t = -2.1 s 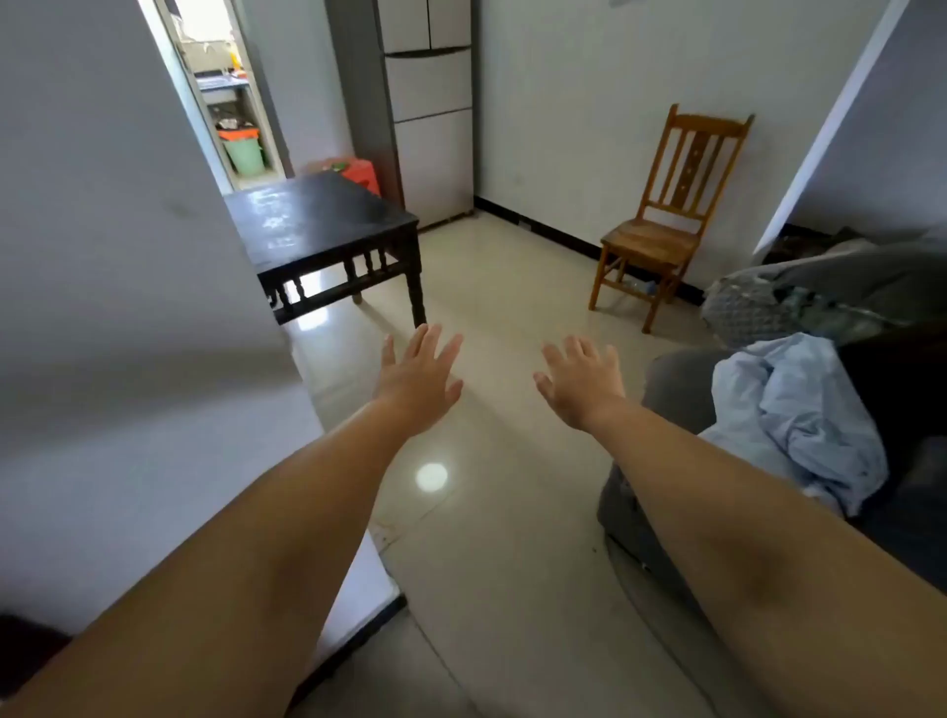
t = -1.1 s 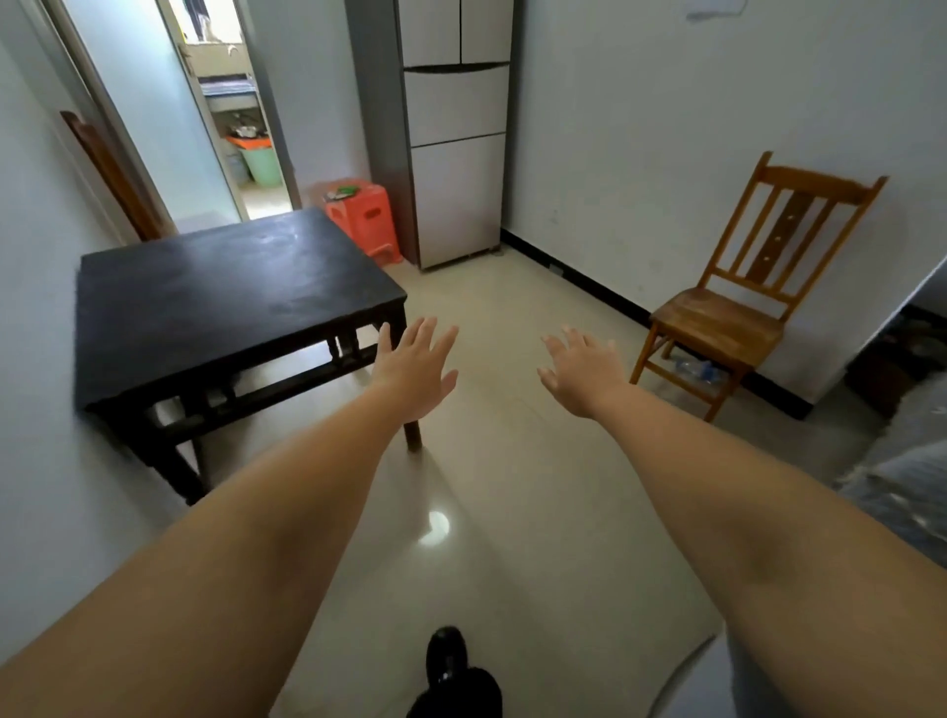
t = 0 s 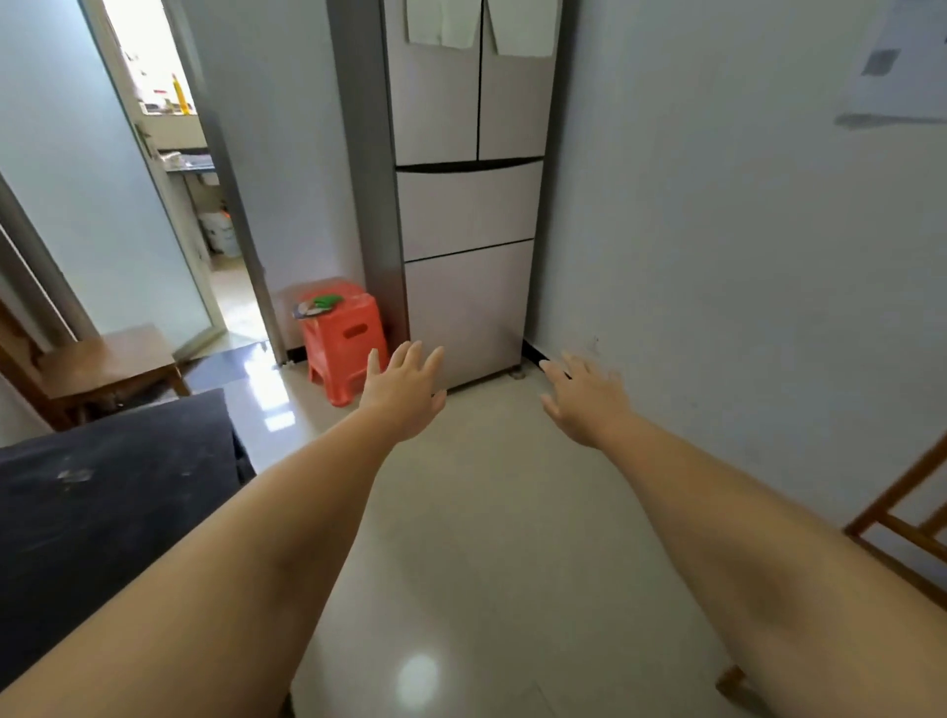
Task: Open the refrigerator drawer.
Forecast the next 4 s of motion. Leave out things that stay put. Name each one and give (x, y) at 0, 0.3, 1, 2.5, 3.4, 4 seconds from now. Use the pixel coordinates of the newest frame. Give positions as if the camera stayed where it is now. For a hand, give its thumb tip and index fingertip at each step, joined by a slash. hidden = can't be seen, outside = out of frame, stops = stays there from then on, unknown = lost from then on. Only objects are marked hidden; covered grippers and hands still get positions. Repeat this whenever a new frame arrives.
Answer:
refrigerator middle door: (471, 210) (471, 210) (471, 210) (492, 213) (573, 252) (590, 252)
left hand: (443, 387)/(440, 342) (459, 299)/(456, 269) (452, 212)/(442, 195) (451, 202)/(437, 205) (580, 197)/(588, 176) (615, 191)/(622, 172)
right hand: (543, 393)/(546, 359) (535, 292)/(537, 271) (509, 212)/(507, 201) (466, 187)/(466, 185) (591, 194)/(595, 178) (635, 188)/(638, 176)

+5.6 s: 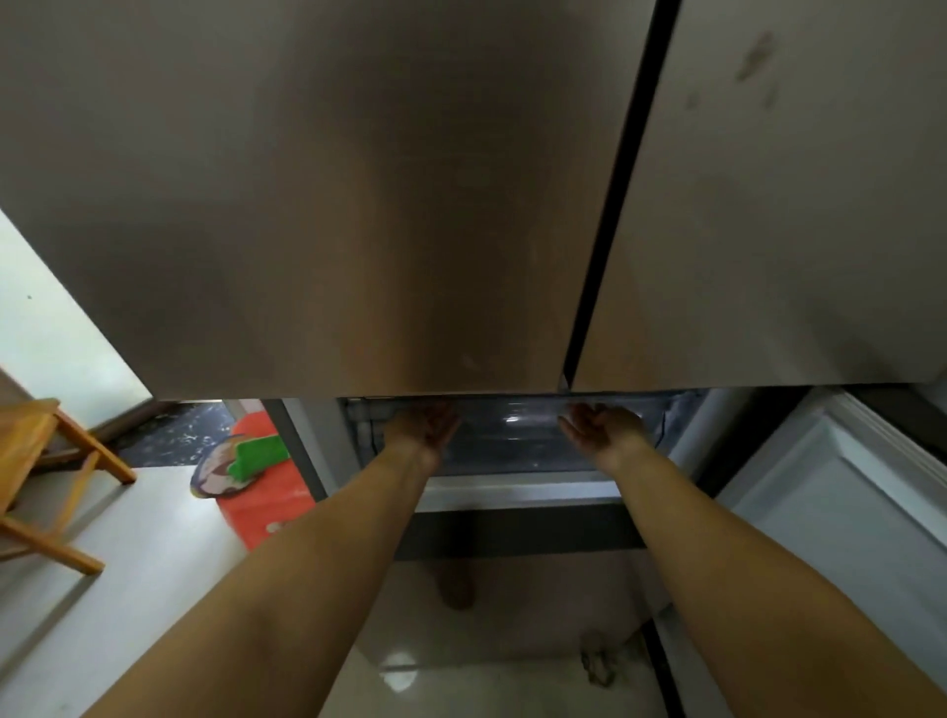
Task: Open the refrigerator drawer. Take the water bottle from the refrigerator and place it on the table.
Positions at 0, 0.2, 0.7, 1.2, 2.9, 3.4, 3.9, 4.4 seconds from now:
clear plastic refrigerator drawer: (518, 434) (523, 448) (540, 517) (548, 597) (511, 580) stops
red-label water bottle: hidden hidden (531, 539) (531, 539) (560, 539) (589, 553) outside outside
red-label water bottle: hidden hidden (627, 528) (627, 528) (638, 546) (707, 569) outside outside
left hand: (429, 409)/(444, 396) (429, 441)/(436, 430) (426, 573)/(421, 536) (417, 681)/(418, 632) (593, 548)/(564, 506) (667, 530)/(629, 507) outside/(783, 688) outside
right hand: (591, 414)/(582, 406) (595, 431)/(579, 419) (621, 552)/(610, 536) (658, 656)/(650, 656) (605, 504)/(650, 517) (706, 496)/(687, 510) outside/(904, 701) outside

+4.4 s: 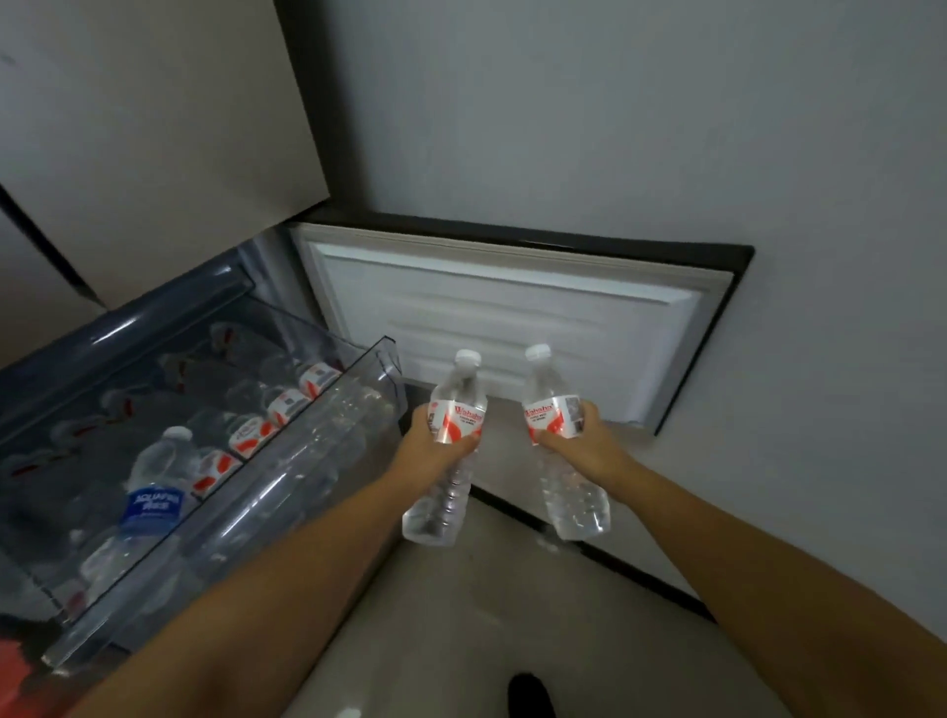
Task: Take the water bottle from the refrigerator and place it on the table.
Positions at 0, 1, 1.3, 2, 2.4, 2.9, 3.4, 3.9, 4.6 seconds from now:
red-label water bottle: (447, 449) outside outside hidden hidden hidden hidden hidden hidden
red-label water bottle: (564, 444) outside hidden hidden hidden hidden hidden hidden hidden
left hand: (476, 437)/(453, 410) outside outside unknown
right hand: (529, 432)/(559, 408) outside unknown

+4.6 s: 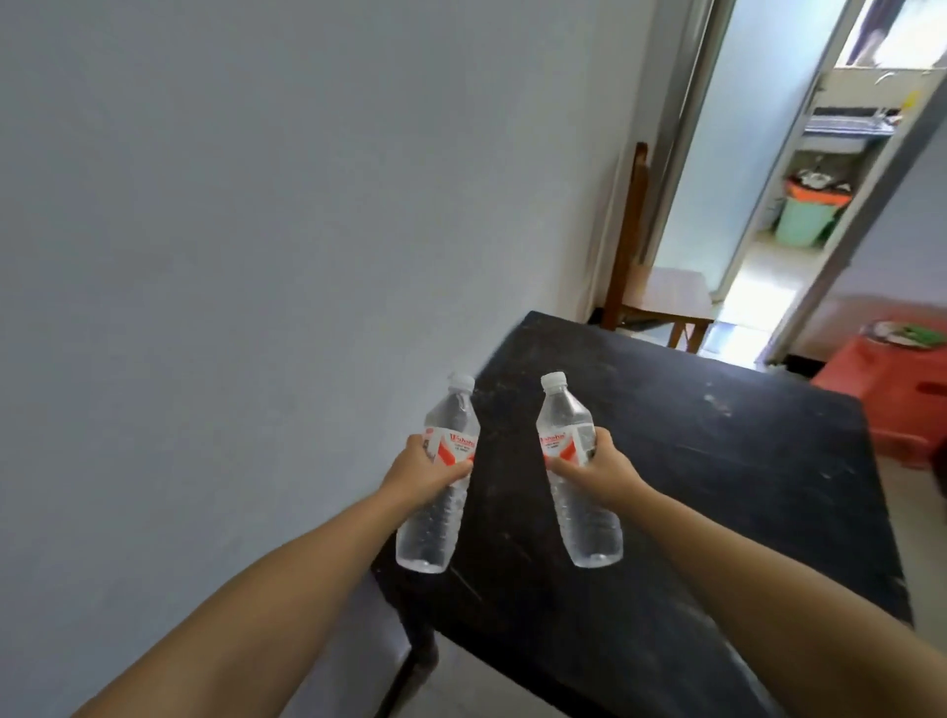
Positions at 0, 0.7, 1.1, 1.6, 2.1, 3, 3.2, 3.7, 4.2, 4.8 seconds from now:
red-label water bottle: (440, 474) (521, 335) (538, 311) (539, 313) (540, 315) (540, 315) (540, 315) hidden hidden hidden
red-label water bottle: (577, 471) (601, 343) (597, 316) (599, 322) (599, 323) (599, 323) (599, 323) hidden hidden hidden
left hand: (475, 463)/(441, 445) (540, 333)/(517, 316) (554, 311)/(533, 298) (546, 324)/(523, 306) (532, 310)/(514, 282) (406, 454)/(373, 429) (323, 539)/(275, 520) unknown
right hand: (546, 456)/(578, 435) (581, 343)/(613, 334) (579, 319)/(608, 311) (581, 332)/(624, 326) (584, 324)/(612, 309) (450, 430)/(442, 401) (395, 480)/(378, 447) outside unknown

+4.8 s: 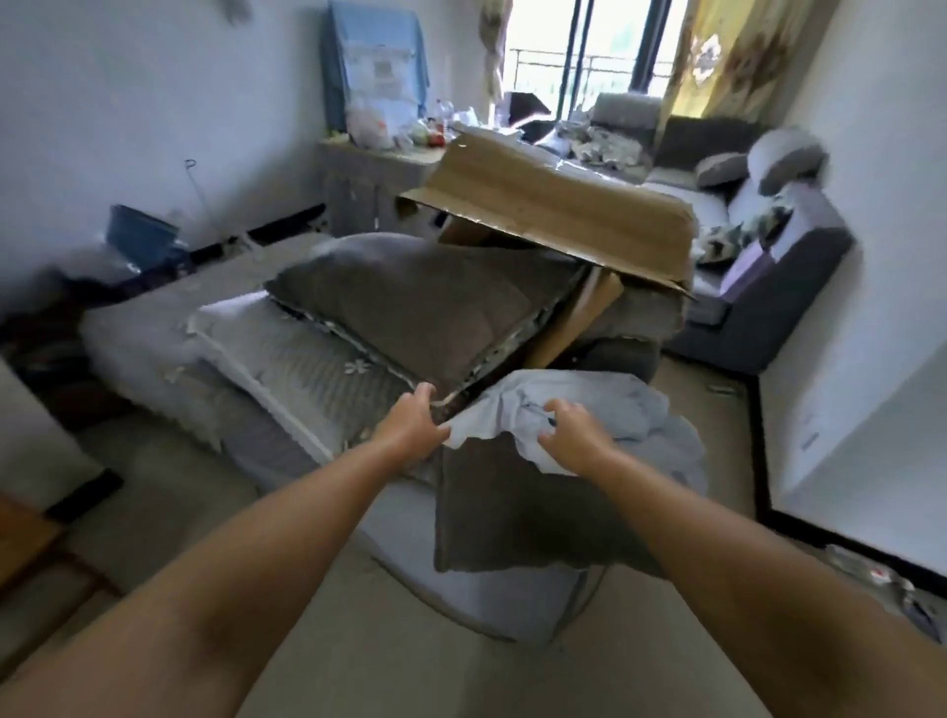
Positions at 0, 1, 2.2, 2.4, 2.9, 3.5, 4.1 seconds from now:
left hand: (452, 423)/(431, 391) outside unknown
right hand: (542, 430)/(548, 404) outside unknown

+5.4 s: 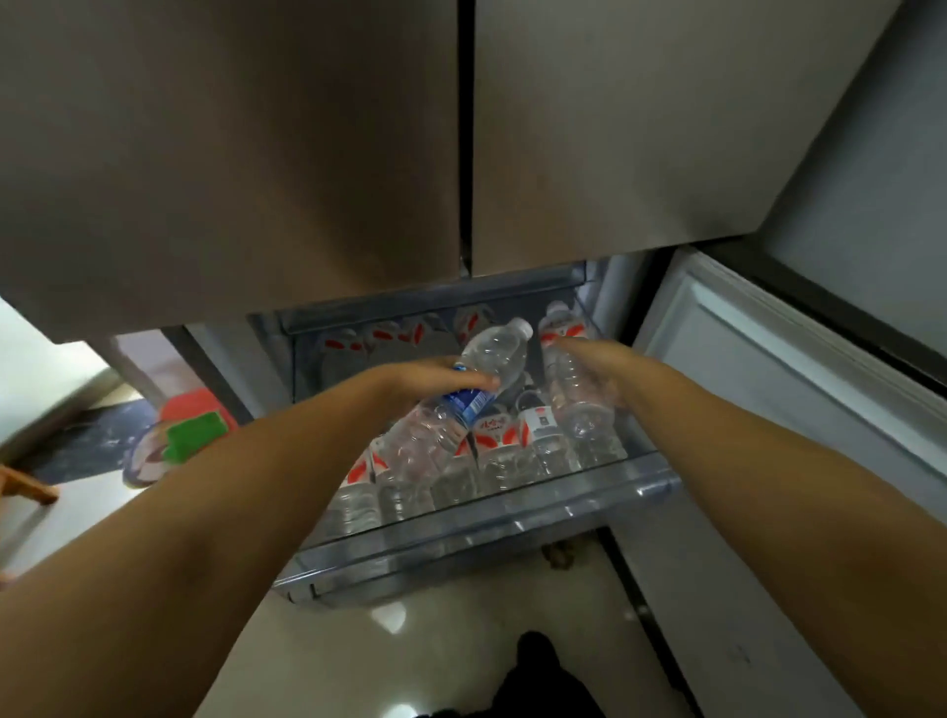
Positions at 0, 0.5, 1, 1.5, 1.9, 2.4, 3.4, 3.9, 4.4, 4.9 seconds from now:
blue-label water bottle: (462, 397) (585, 407) (871, 699) outside hidden hidden hidden hidden hidden hidden
red-label water bottle: (579, 385) (720, 429) outside hidden hidden hidden hidden hidden hidden hidden
left hand: (499, 379)/(488, 398) (638, 404)/(619, 392) outside/(921, 649) unknown
right hand: (541, 344)/(550, 361) (700, 403)/(728, 405) outside unknown

